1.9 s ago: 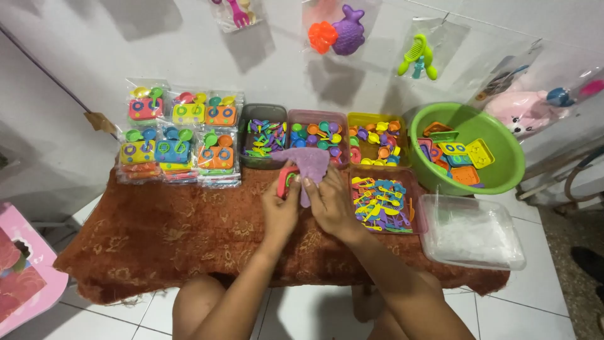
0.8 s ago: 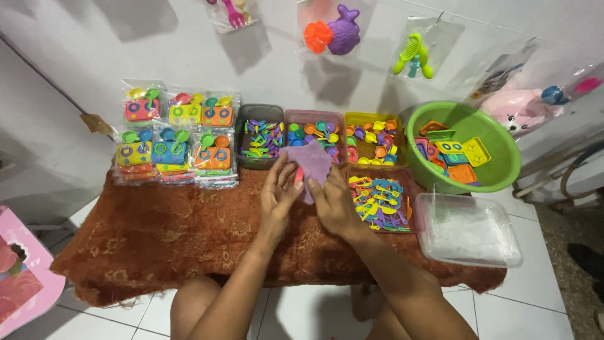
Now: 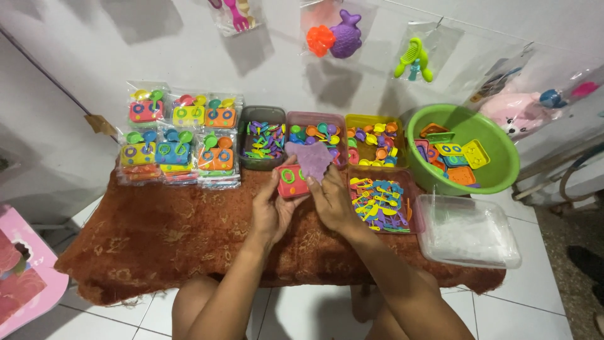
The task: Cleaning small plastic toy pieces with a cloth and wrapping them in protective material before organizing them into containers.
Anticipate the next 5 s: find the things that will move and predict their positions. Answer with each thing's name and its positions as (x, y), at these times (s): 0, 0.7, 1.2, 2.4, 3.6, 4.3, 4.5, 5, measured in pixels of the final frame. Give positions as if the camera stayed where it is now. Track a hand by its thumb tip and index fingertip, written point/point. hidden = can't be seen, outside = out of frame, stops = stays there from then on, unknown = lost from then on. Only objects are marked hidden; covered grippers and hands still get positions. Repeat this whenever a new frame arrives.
red toy stove: (293, 180) (279, 172) (283, 171) (288, 179) (291, 178) (295, 179) (296, 175) (294, 174)
purple cleaning cloth: (312, 159) (315, 174) (305, 172) (302, 164) (307, 168) (309, 166) (318, 161) (314, 169)
left hand: (273, 172)/(290, 158) (247, 165)/(277, 163) (259, 168)/(286, 156) (278, 171)/(296, 163) (277, 173)/(295, 161) (288, 173)/(300, 162) (280, 169)/(293, 157) (281, 167)/(290, 155)
right hand: (306, 179)/(317, 199) (311, 182)/(317, 201) (293, 184)/(308, 204) (292, 192)/(302, 200) (306, 177)/(300, 180) (308, 176)/(302, 184) (324, 162)/(323, 181) (319, 169)/(313, 178)

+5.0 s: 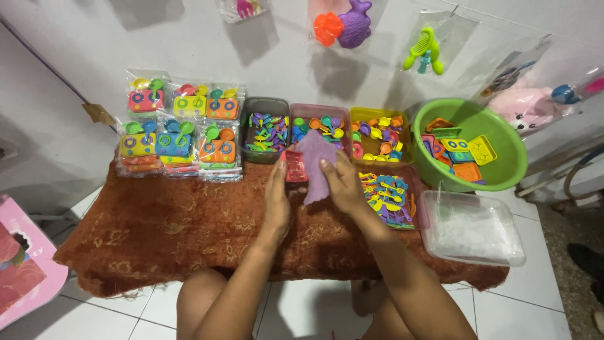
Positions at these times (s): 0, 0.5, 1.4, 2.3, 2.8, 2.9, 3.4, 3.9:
purple cleaning cloth: (317, 162) (305, 172) (301, 183) (303, 180) (305, 178) (307, 176) stops
left hand: (284, 160)/(292, 147) (274, 151)/(298, 169) (270, 153)/(290, 165) (276, 168)/(301, 145) (262, 153)/(290, 146) (270, 163)/(290, 159) (283, 152)/(304, 143) (273, 157)/(297, 145)
right hand: (323, 162)/(316, 171) (316, 190)/(317, 187) (308, 194)/(313, 195) (302, 202)/(301, 193) (303, 196)/(311, 202) (299, 199)/(305, 203) (302, 200)/(313, 210) (314, 186)/(315, 194)

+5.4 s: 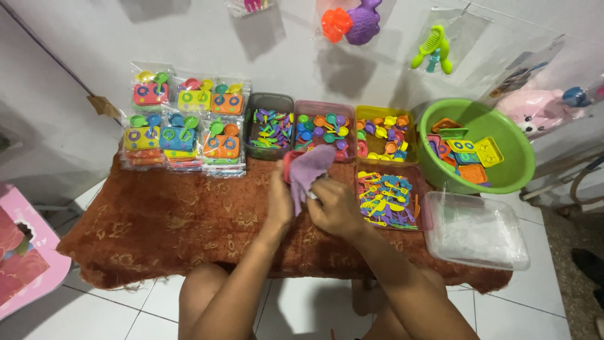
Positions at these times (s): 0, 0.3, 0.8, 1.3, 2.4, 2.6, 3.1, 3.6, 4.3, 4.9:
red toy stove: (292, 165) (291, 166) (299, 164) (295, 167) (289, 163) (292, 164) (283, 164) (281, 171) (293, 181) (296, 184)
purple cleaning cloth: (309, 170) (310, 169) (315, 172) (313, 168) (316, 179) (305, 177) (322, 169) (302, 180) (309, 187) (314, 189)
left hand: (278, 155)/(302, 153) (279, 157)/(300, 153) (295, 165)/(313, 147) (291, 158)/(312, 146) (263, 153)/(287, 146) (274, 160)/(294, 143) (252, 155)/(287, 145) (250, 157)/(287, 154) (272, 153)/(299, 172) (276, 151)/(292, 159)
right hand: (311, 195)/(315, 203) (309, 198)/(313, 204) (313, 188)/(321, 198) (314, 191)/(318, 196) (321, 185)/(332, 193) (310, 200)/(317, 205) (332, 169)/(333, 175) (313, 195)/(320, 200) (316, 191)/(323, 199) (323, 189)/(330, 196)

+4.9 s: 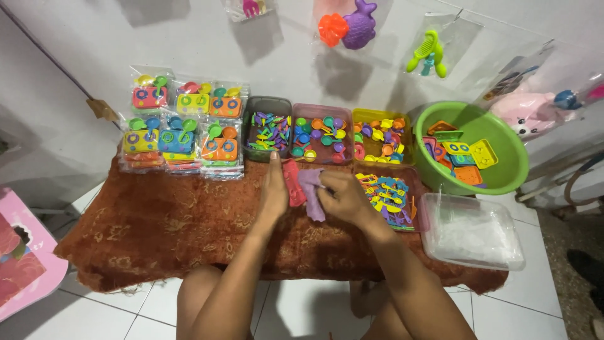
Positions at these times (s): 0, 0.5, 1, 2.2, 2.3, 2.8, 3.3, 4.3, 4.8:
red toy stove: (294, 184) (300, 191) (300, 194) (298, 176) (301, 171) (297, 168) (293, 157) (296, 168) (305, 176)
purple cleaning cloth: (312, 189) (311, 183) (312, 181) (333, 166) (334, 165) (308, 155) (307, 155) (308, 156) (316, 151)
left hand: (275, 151)/(290, 160) (294, 157)/(311, 174) (292, 157)/(306, 175) (310, 170)/(291, 163) (310, 170)/(292, 161) (303, 179)/(304, 164) (303, 177)/(295, 151) (304, 181)/(296, 155) (308, 185)/(304, 157)
right hand: (321, 189)/(328, 196) (321, 185)/(322, 190) (318, 187)/(318, 193) (347, 160)/(340, 162) (341, 164)/(334, 165) (316, 183)/(311, 186) (305, 182)/(309, 196) (310, 178)/(311, 189) (324, 178)/(310, 170)

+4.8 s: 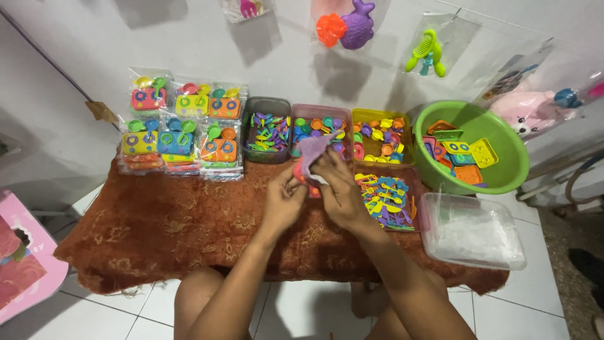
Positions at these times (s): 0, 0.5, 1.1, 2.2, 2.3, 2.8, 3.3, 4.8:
red toy stove: (304, 178) (308, 181) (294, 174) (302, 170) (303, 171) (313, 180) (303, 185) (316, 187)
purple cleaning cloth: (314, 153) (311, 156) (297, 152) (316, 162) (317, 162) (319, 156) (302, 165) (313, 165)
left hand: (307, 186)/(302, 158) (301, 185)/(305, 162) (286, 177)/(287, 157) (303, 181)/(294, 158) (305, 182)/(295, 159) (315, 187)/(305, 164) (300, 183)/(295, 165) (305, 185)/(303, 176)
right hand: (322, 180)/(308, 171) (324, 174)/(308, 156) (328, 179)/(311, 171) (321, 179)/(309, 174) (322, 177)/(309, 174) (328, 171)/(315, 168) (319, 181)/(307, 177) (333, 173)/(322, 168)

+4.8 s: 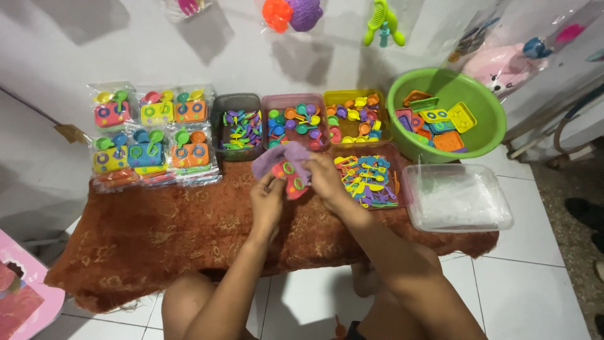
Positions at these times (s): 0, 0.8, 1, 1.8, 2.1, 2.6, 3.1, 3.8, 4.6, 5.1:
red toy stove: (292, 179) (299, 207) (301, 214) stops
purple cleaning cloth: (283, 159) (297, 188) (280, 182) (273, 201) (284, 194) (292, 175) (276, 168) (299, 180) (289, 176) (297, 182)
small yellow toy pot: hidden hidden hidden hidden hidden (297, 160) (276, 153) hidden hidden (293, 159)
left hand: (281, 179)/(279, 170) (297, 186)/(313, 179) (296, 186)/(311, 179) (240, 201)/(251, 193) (226, 213)/(237, 204) (244, 215)/(251, 205) (261, 167)/(264, 155) (287, 172)/(286, 169) (278, 164)/(284, 166) (297, 175)/(288, 156)
right hand: (305, 163)/(293, 160) (326, 160)/(315, 141) (338, 145)/(340, 120) (366, 124)/(365, 122) (362, 127)/(362, 125) (308, 144)/(302, 131) (302, 170)/(299, 164) (286, 173)/(293, 168) (289, 173)/(296, 177) (302, 165)/(300, 165)

